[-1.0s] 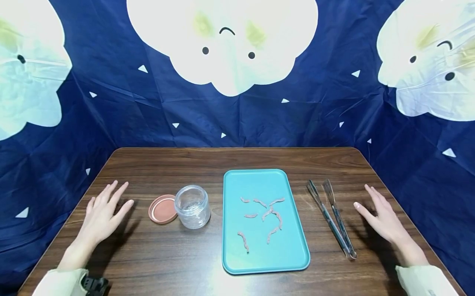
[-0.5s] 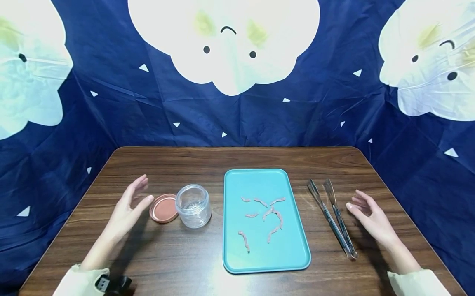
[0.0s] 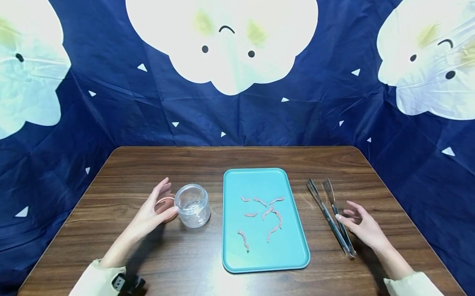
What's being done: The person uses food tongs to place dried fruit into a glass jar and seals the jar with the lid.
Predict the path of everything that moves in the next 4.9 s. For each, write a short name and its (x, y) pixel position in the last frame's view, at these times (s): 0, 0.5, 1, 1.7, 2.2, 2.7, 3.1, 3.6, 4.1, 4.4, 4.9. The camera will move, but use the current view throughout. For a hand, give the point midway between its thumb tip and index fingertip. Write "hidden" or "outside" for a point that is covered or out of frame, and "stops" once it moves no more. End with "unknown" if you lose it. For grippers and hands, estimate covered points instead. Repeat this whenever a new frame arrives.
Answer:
metal food tongs: (333, 218) (333, 218) (332, 216) (333, 205) (336, 200) (324, 211) (312, 221) (307, 222) (306, 223) (305, 219) (297, 212)
pink dried fruit strip: (279, 216) (279, 216) (279, 216) (279, 216) (279, 216) (279, 216) (279, 216) (279, 216) (280, 219) (280, 217) (269, 211)
left hand: (165, 194) (175, 196) (177, 197) stops
right hand: (338, 210) (330, 215) (329, 218) (338, 213) (342, 211) (331, 220) (319, 228) (314, 230) (314, 232) (314, 229) (304, 221)

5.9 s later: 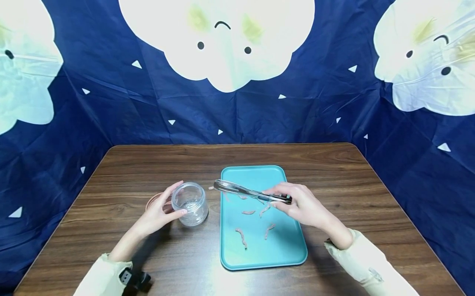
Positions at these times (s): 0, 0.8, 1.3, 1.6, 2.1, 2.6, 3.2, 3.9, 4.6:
metal food tongs: (252, 192) (222, 189) (224, 190) (246, 179) (294, 175) (307, 192) (309, 198) (306, 200) (306, 202)
pink dried fruit strip: (224, 193) (195, 190) hidden hidden hidden hidden hidden hidden hidden
right hand: (261, 200) (230, 196) (233, 197) (255, 187) (301, 182) (314, 197) (316, 201) (312, 203) (313, 207)

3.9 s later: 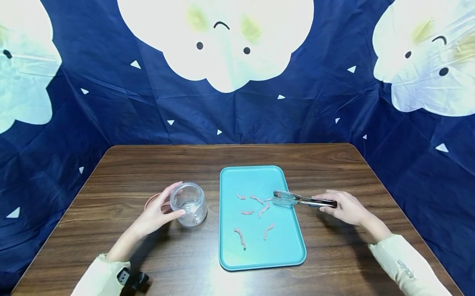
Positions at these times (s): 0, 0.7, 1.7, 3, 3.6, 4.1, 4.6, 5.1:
metal food tongs: (305, 200) (305, 203) (302, 196) (246, 189) (223, 190) (226, 186) (262, 179) (282, 191)
pink dried fruit strip: (273, 199) (271, 200) (268, 192) (202, 193) (181, 194) hidden hidden hidden
right hand: (311, 204) (312, 207) (310, 202) (256, 192) (234, 193) (236, 191) (269, 186) (287, 196)

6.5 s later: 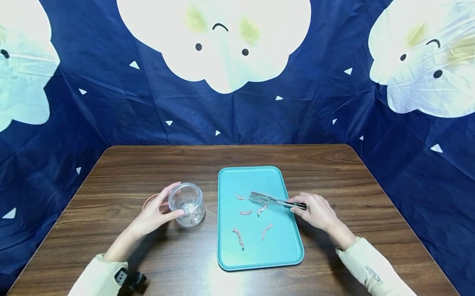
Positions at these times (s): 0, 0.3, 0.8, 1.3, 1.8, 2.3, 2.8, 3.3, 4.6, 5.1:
metal food tongs: (278, 201) (278, 201) (280, 200) (281, 198) (279, 198) (281, 195) (281, 195) (280, 197) (251, 185) (232, 187)
pink dried fruit strip: (255, 200) (255, 200) (255, 200) (255, 200) (255, 200) (255, 200) (255, 200) (255, 197) (214, 184) (195, 187)
right hand: (283, 206) (283, 207) (284, 205) (285, 204) (284, 201) (285, 198) (284, 199) (284, 200) (258, 189) (240, 191)

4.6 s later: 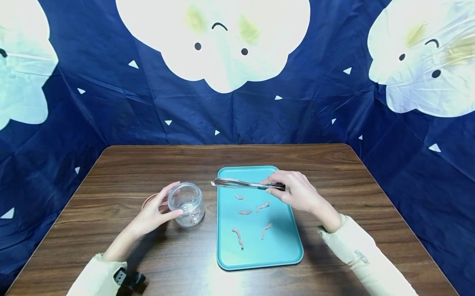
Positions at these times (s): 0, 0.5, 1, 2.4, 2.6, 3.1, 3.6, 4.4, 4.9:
metal food tongs: (250, 185) (231, 187) (215, 192) (286, 194) (291, 199) (295, 203) (295, 206) (295, 211) (295, 210)
pink dried fruit strip: (214, 183) (194, 187) (177, 193) hidden hidden hidden hidden hidden hidden
right hand: (258, 189) (240, 190) (224, 195) (290, 197) (296, 203) (300, 206) (301, 210) (302, 215) (302, 216)

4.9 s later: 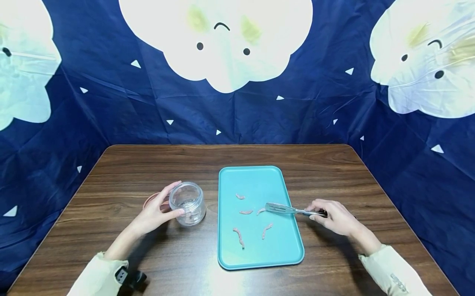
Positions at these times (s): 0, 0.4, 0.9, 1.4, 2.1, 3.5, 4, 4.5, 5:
metal food tongs: (296, 210) (296, 204) (285, 194) (262, 188) (233, 189) (266, 179) (272, 188) (270, 196) (267, 200)
pink dried fruit strip: (263, 210) (260, 202) (248, 193) (223, 187) (192, 190) hidden hidden hidden hidden
right hand: (303, 216) (302, 209) (292, 201) (270, 193) (241, 194) (271, 186) (278, 195) (275, 202) (272, 205)

